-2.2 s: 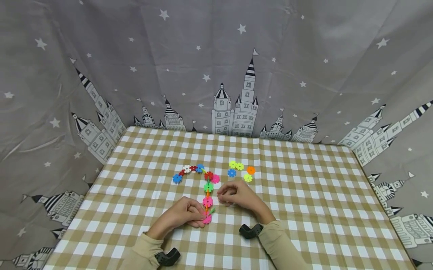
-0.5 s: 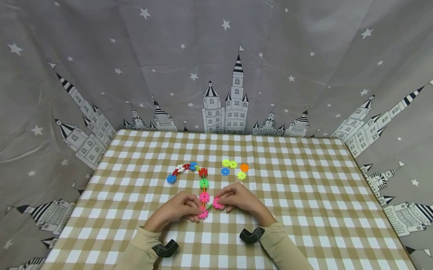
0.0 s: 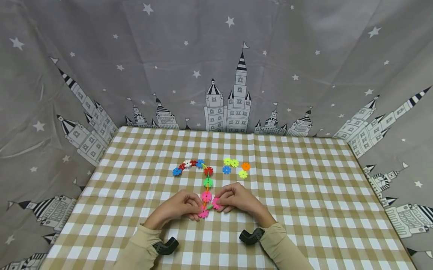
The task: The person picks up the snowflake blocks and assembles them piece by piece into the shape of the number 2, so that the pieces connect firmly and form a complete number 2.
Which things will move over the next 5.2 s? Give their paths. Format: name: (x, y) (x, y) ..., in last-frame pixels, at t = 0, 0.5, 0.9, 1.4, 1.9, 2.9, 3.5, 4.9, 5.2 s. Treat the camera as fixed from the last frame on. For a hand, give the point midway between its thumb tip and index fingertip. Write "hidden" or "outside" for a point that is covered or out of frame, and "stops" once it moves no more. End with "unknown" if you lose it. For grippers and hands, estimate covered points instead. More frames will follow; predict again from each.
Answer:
blue snowflake block: (227, 170) (227, 170) (227, 170) (227, 170) (227, 170) (233, 175) (230, 185) (222, 204) (222, 204)
right hand: (208, 199) (207, 203) (207, 203) (210, 196) (220, 174) (221, 174) (220, 186) (213, 205) (213, 205)

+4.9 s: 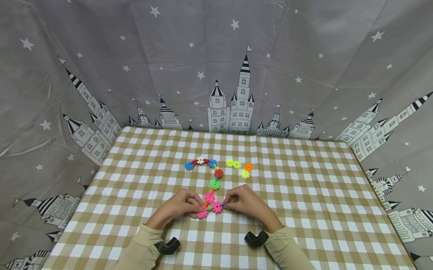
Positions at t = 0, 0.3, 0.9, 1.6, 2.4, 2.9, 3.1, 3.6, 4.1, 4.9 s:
yellow snowflake block: (245, 174) (245, 174) (245, 174) (243, 176) (235, 199) (232, 204) stops
right hand: (215, 206) (215, 206) (224, 193) (236, 176) (228, 196) (224, 200) stops

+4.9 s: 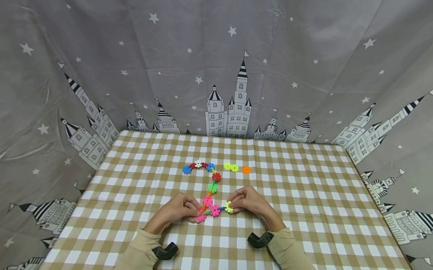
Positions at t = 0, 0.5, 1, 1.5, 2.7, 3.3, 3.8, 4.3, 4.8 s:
orange snowflake block: (247, 170) (247, 170) (247, 170) (247, 170) (245, 180) (240, 200) (238, 204) stops
right hand: (220, 203) (220, 203) (220, 204) (231, 182) (236, 179) (232, 200) (231, 204) (228, 205) (227, 205)

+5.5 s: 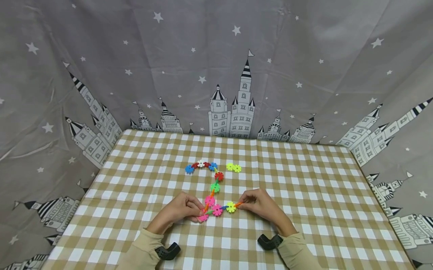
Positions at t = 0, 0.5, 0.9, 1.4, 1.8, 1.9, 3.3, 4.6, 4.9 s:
yellow snowflake block: (237, 169) (237, 169) (237, 169) (237, 169) (237, 168) (236, 169) (245, 199) (243, 200) (243, 203)
left hand: (196, 211) (196, 211) (195, 210) (195, 211) (195, 211) (195, 211) (196, 211) (200, 205) (224, 202)
right hand: (229, 205) (229, 204) (230, 202) (234, 174) (229, 168) (228, 170) (234, 197) stops

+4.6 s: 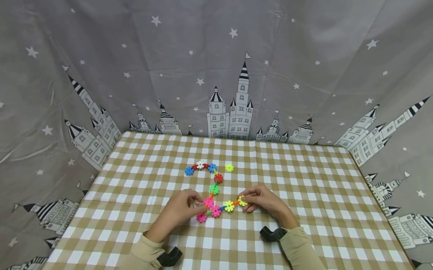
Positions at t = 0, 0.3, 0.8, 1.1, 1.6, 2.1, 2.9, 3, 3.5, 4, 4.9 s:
orange snowflake block: (236, 203) (235, 205) (235, 207) (234, 207) (234, 209) (233, 212) (232, 215) stops
yellow snowflake block: (242, 201) (242, 203) (241, 206) (240, 207) (240, 208) (239, 213) stops
yellow snowflake block: (229, 168) (229, 168) (229, 168) (229, 168) (229, 168) (229, 168) (229, 168) (230, 169) (242, 194) (248, 214) (247, 214)
left hand: (199, 207) (223, 203) (228, 207) (228, 208) (227, 209) (226, 213) (225, 217) stops
right hand: (231, 197) (231, 199) (232, 202) (231, 202) (231, 204) (234, 191) (220, 168) (221, 170) (233, 192) (240, 213) (237, 215)

